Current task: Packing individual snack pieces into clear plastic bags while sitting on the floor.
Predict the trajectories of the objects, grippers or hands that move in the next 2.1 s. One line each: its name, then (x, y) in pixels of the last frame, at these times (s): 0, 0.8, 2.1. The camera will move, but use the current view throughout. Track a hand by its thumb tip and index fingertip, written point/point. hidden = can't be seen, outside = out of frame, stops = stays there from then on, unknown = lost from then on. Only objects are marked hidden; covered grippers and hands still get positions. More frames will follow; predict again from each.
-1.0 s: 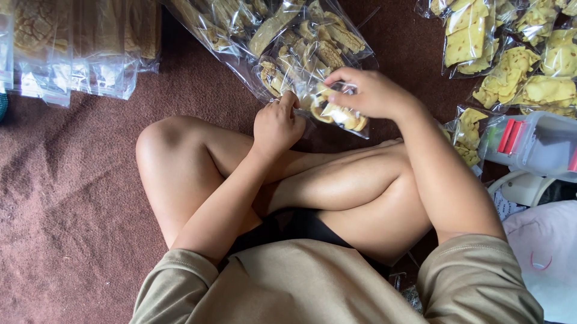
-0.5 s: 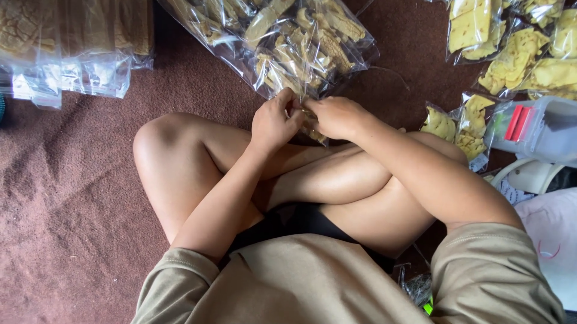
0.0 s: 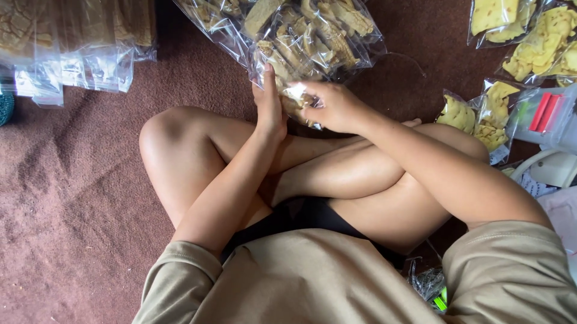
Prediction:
small clear snack packet: (298, 101) (284, 79) hidden
left hand: (267, 55)/(254, 73) (291, 68)/(266, 80) (292, 74)/(278, 89)
right hand: (297, 115)/(293, 86) (292, 116)/(292, 105) (318, 112)/(318, 106)

